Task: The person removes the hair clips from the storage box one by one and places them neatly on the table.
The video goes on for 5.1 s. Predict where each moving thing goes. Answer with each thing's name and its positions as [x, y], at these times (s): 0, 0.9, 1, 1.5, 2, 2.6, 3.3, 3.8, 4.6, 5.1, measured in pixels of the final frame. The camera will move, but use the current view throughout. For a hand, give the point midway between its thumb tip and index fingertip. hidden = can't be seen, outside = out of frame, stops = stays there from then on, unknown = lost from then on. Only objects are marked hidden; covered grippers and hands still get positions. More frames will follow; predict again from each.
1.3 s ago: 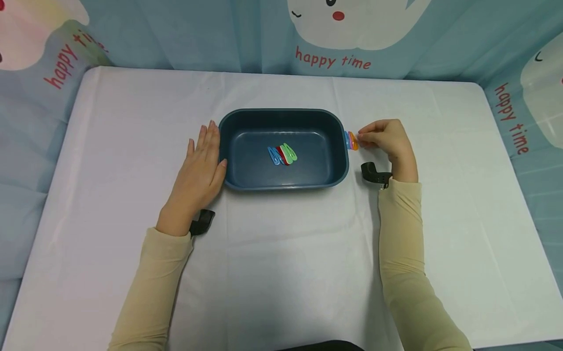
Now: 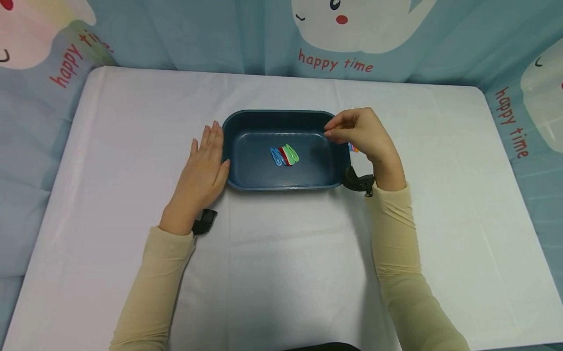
bright green hair clip: [293, 153] [293, 153] [293, 153] [293, 154] [293, 156] [295, 154] [299, 146] [327, 135] [359, 134] [366, 137]
right hand: [322, 131] [288, 139] [287, 142] [287, 150] [287, 153] [288, 151] [294, 144] [324, 135] [358, 132] [365, 136]

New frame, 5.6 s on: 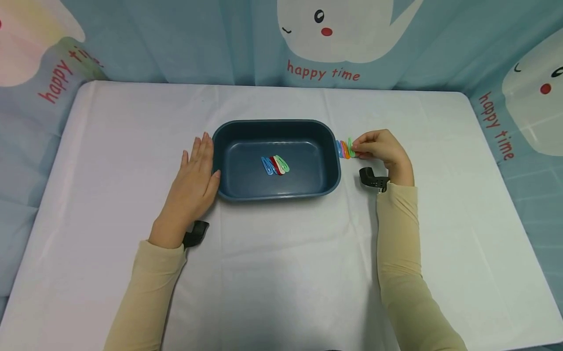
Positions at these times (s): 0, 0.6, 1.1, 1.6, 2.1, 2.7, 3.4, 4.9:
right hand: [349, 147] [347, 146] [350, 146] [350, 146] [351, 143] [346, 138] [304, 143] [279, 161]

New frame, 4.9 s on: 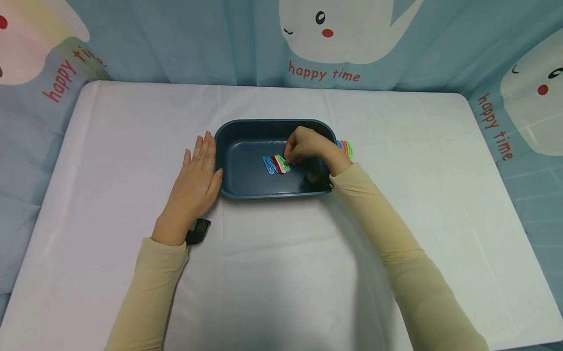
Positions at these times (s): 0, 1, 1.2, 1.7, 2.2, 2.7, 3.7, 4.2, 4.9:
light green hair clip: [284, 164] [286, 163] [286, 164] [288, 161] [290, 159] [290, 155] [311, 147] [325, 145] [337, 146]
right hand: [280, 160] [280, 162] [280, 161] [282, 160] [285, 157] [286, 154] [309, 146] [322, 144] [334, 145]

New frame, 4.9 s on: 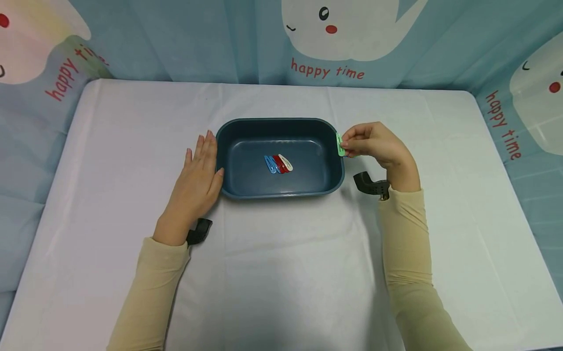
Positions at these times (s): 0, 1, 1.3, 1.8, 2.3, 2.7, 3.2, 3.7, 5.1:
light green hair clip: [340, 145] [356, 146] [359, 145] [358, 148] stops
right hand: [337, 144] [354, 143] [357, 145] [355, 146] [355, 146] [356, 147] [357, 146] [359, 144] [318, 139]

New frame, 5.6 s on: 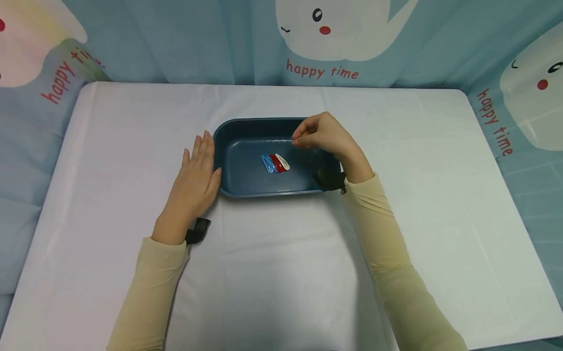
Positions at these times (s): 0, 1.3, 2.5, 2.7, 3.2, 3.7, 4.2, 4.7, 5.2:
white hair clip: [283, 162] [283, 162] [286, 162] [286, 162] [284, 159] [285, 158] [285, 155] [294, 150] [307, 144]
right hand: [289, 140] [278, 157] [280, 161] [280, 160] [281, 158] [281, 157] [281, 153] [289, 147] [304, 142]

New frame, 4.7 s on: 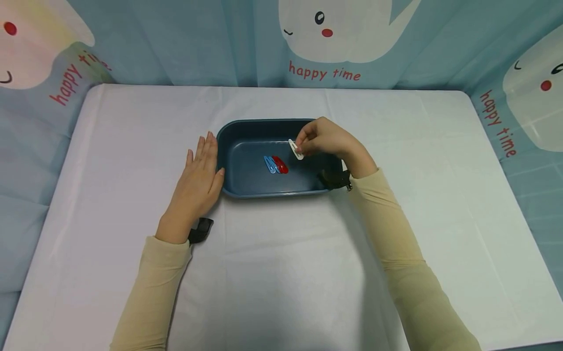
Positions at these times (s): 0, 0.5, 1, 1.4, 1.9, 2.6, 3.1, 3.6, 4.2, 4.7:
white hair clip: [296, 150] [310, 145] [322, 142] [331, 142] [342, 143] [345, 144] [357, 145] stops
right hand: [292, 148] [306, 143] [319, 142] [329, 142] [338, 141] [343, 142] [354, 144] stops

